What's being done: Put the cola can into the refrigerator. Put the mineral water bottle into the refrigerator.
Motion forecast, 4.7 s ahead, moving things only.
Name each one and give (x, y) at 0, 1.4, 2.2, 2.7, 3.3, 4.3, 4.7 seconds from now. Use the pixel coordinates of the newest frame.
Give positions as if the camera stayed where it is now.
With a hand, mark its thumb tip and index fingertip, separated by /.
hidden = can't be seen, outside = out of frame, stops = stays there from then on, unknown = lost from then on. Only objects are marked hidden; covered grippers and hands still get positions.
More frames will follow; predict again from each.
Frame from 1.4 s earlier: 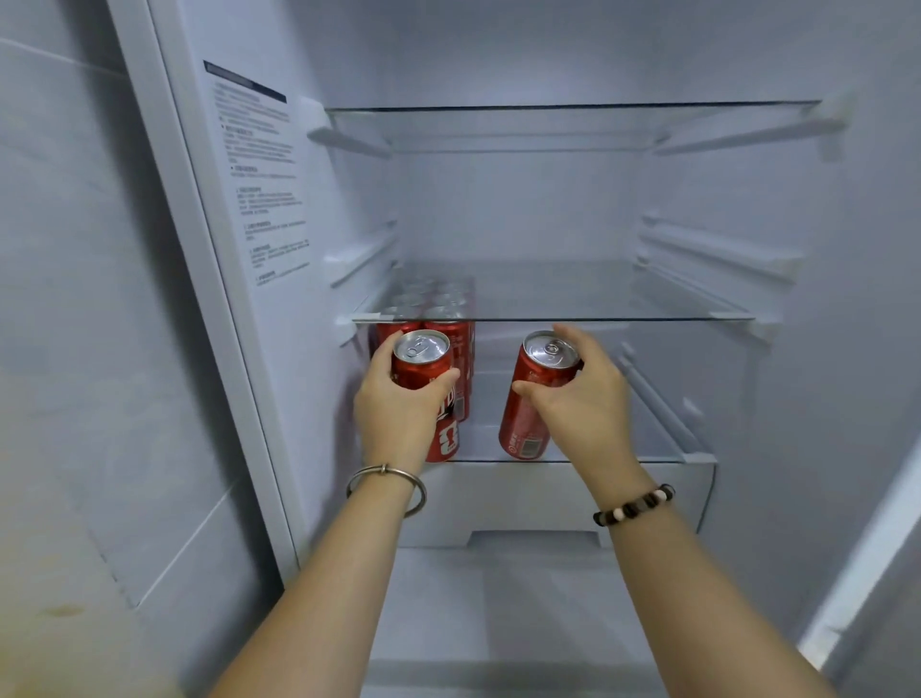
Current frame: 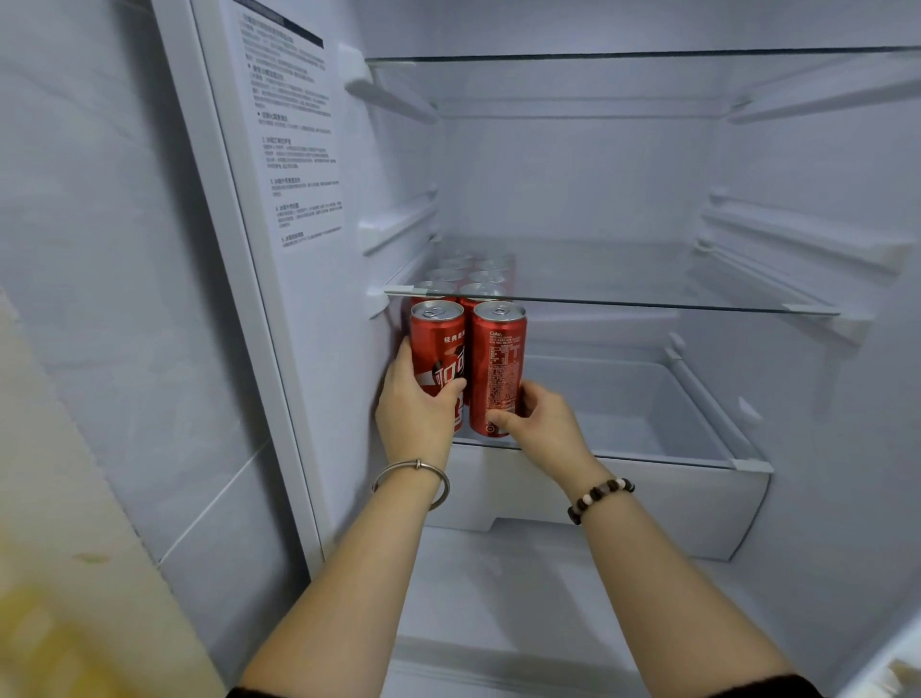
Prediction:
left hand: (465, 377)/(418, 334) (445, 410)/(415, 372) (594, 635)/(591, 551) outside unknown
right hand: (485, 408)/(492, 382) (465, 412)/(479, 394) (642, 671)/(680, 617) outside unknown

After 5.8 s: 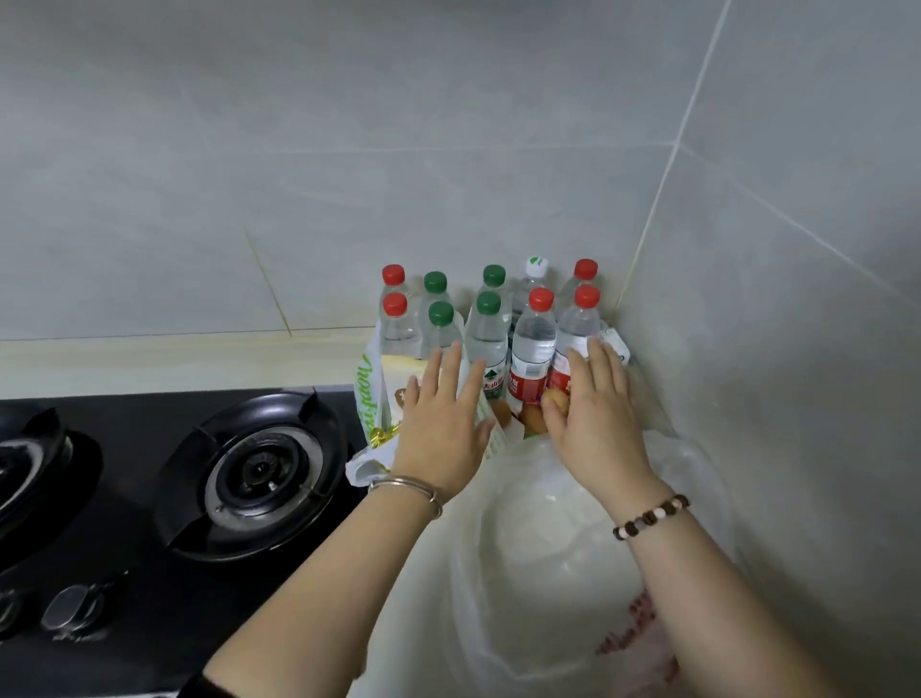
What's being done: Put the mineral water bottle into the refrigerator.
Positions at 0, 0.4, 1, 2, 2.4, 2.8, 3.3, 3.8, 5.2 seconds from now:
red-capped water bottle: (532, 350) (532, 350) (533, 352) (528, 331) (302, 507) hidden hidden hidden hidden
red-capped water bottle: (576, 340) (576, 340) (572, 343) (595, 337) (389, 523) outside hidden hidden hidden
left hand: (489, 409)/(479, 349) (496, 314)/(497, 265) (545, 308)/(544, 297) (548, 262)/(547, 231) (266, 429)/(266, 365) unknown
right hand: (547, 396)/(570, 352) (554, 313)/(572, 271) (569, 309)/(575, 290) (587, 257)/(595, 232) (346, 417)/(349, 372) unknown

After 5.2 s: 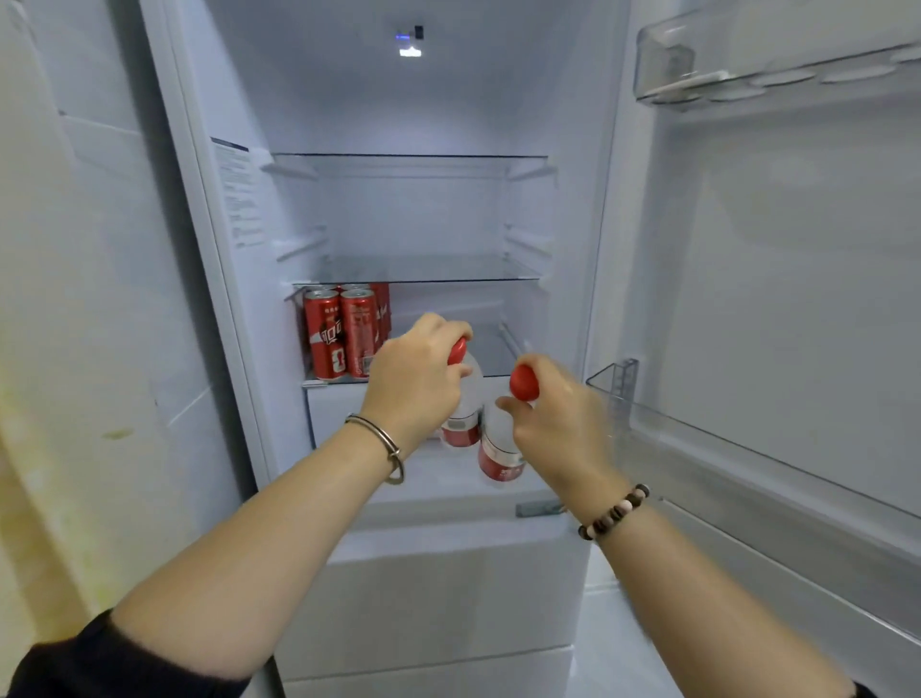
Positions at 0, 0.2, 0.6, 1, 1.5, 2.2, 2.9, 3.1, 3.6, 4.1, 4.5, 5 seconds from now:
red-capped water bottle: (462, 400) (444, 366) (422, 333) (398, 340) (422, 339) (415, 330) (402, 327) (403, 325) (403, 325) (405, 332) stops
red-capped water bottle: (505, 432) (493, 382) (459, 338) (451, 336) (455, 343) (443, 329) (430, 326) stops
left hand: (465, 359)/(466, 333) (438, 340)/(436, 312) (410, 321)/(414, 308) (408, 335)/(409, 325) (420, 365)/(424, 348) (427, 354)/(419, 323) (405, 355)/(400, 321) (405, 355)/(401, 322) (404, 354)/(400, 321) (425, 384)/(429, 357) (472, 461)/(478, 426) (557, 571)/(573, 525)
right hand: (502, 391)/(516, 371) (496, 363)/(511, 338) (456, 321)/(472, 301) (446, 337)/(465, 322) (464, 364)/(468, 338) (447, 343)/(457, 323) (426, 340)/(440, 324) (427, 343)/(441, 323) (429, 344)/(440, 323) (456, 378)/(467, 363) (496, 460)/(513, 438) (600, 582)/(624, 556)

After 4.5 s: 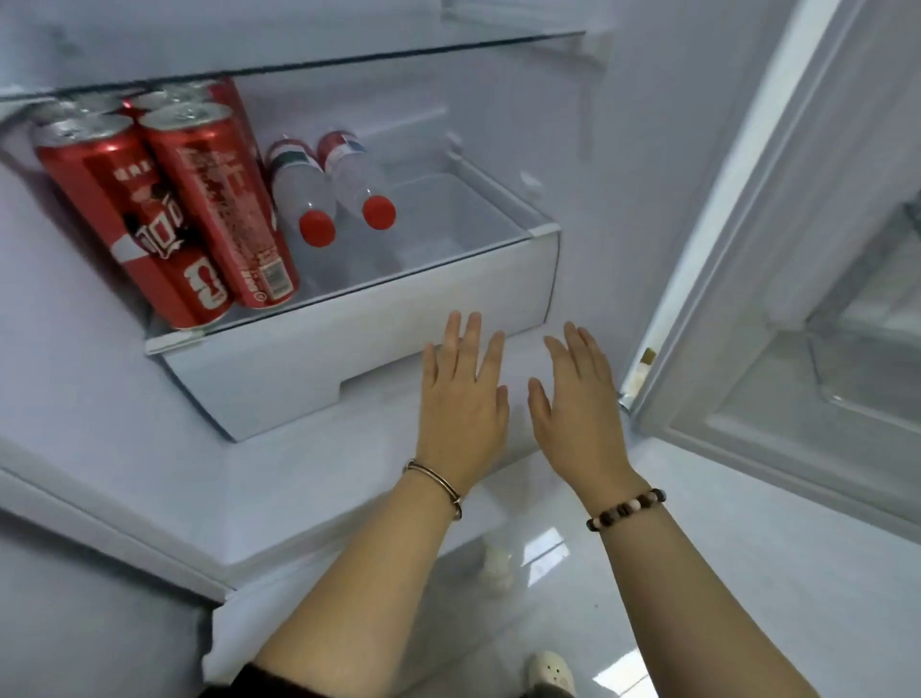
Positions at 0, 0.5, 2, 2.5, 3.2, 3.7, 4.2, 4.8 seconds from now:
left hand: (498, 388)/(494, 334) (664, 507)/(672, 444) unknown
right hand: (536, 379)/(550, 339) (729, 509)/(749, 467) unknown

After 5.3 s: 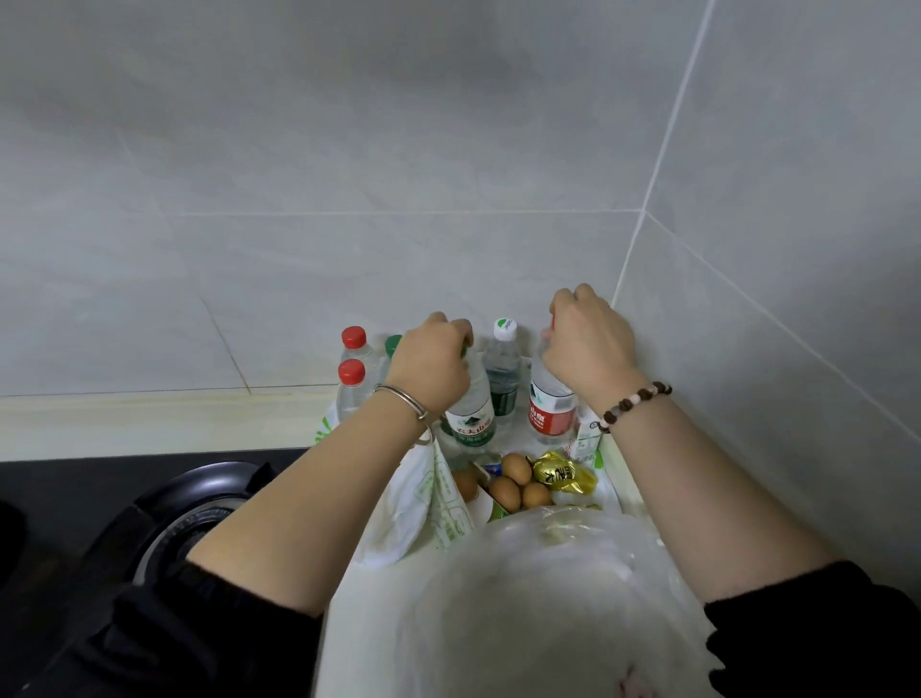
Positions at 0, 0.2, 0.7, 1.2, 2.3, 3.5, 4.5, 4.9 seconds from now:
green-capped water bottle: (469, 396) (466, 409) (161, 656) hidden hidden hidden hidden hidden
red-capped water bottle: (554, 390) (545, 413) (314, 564) hidden hidden hidden hidden hidden
left hand: (455, 353)/(465, 340) (454, 353)/(462, 333) (153, 513)/(179, 464) unknown
right hand: (551, 326)/(558, 308) (534, 339)/(543, 320) (247, 487)/(276, 469) unknown

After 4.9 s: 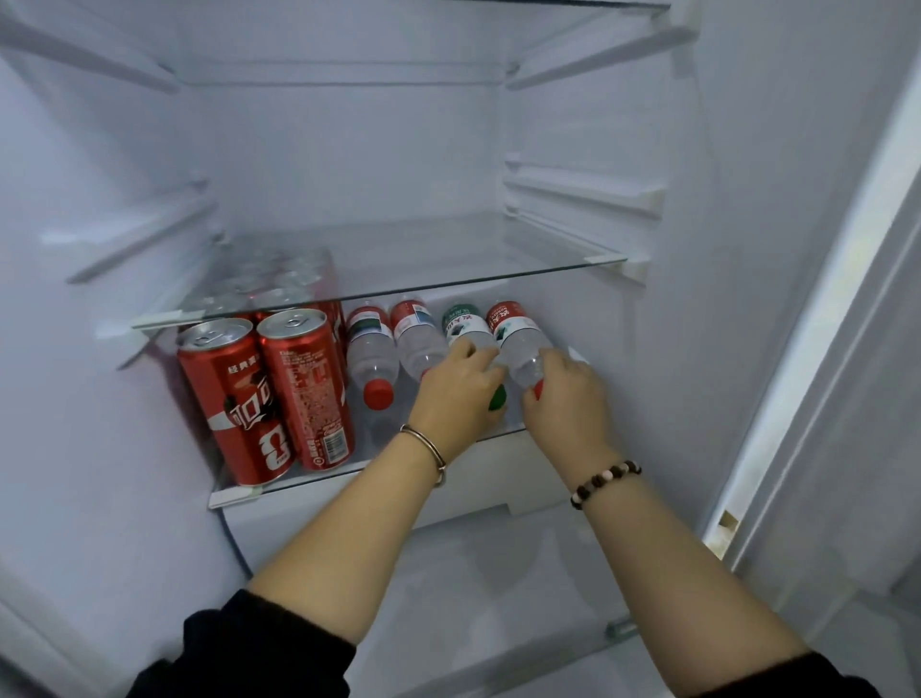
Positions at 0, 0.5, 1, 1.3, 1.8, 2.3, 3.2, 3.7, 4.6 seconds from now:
red-capped water bottle: (521, 344) (520, 338) (517, 334) (510, 328) (507, 322) (512, 328) (512, 328) hidden hidden
left hand: (494, 412)/(493, 381) (499, 374)/(479, 326) (493, 367)/(472, 324) (493, 367)/(471, 325) (494, 367)/(472, 326) (499, 391)/(492, 360) outside unknown
right hand: (535, 384)/(541, 356) (543, 374)/(546, 346) (539, 374)/(535, 337) (533, 368)/(525, 332) (521, 355)/(523, 329) (537, 401)/(548, 370) outside unknown

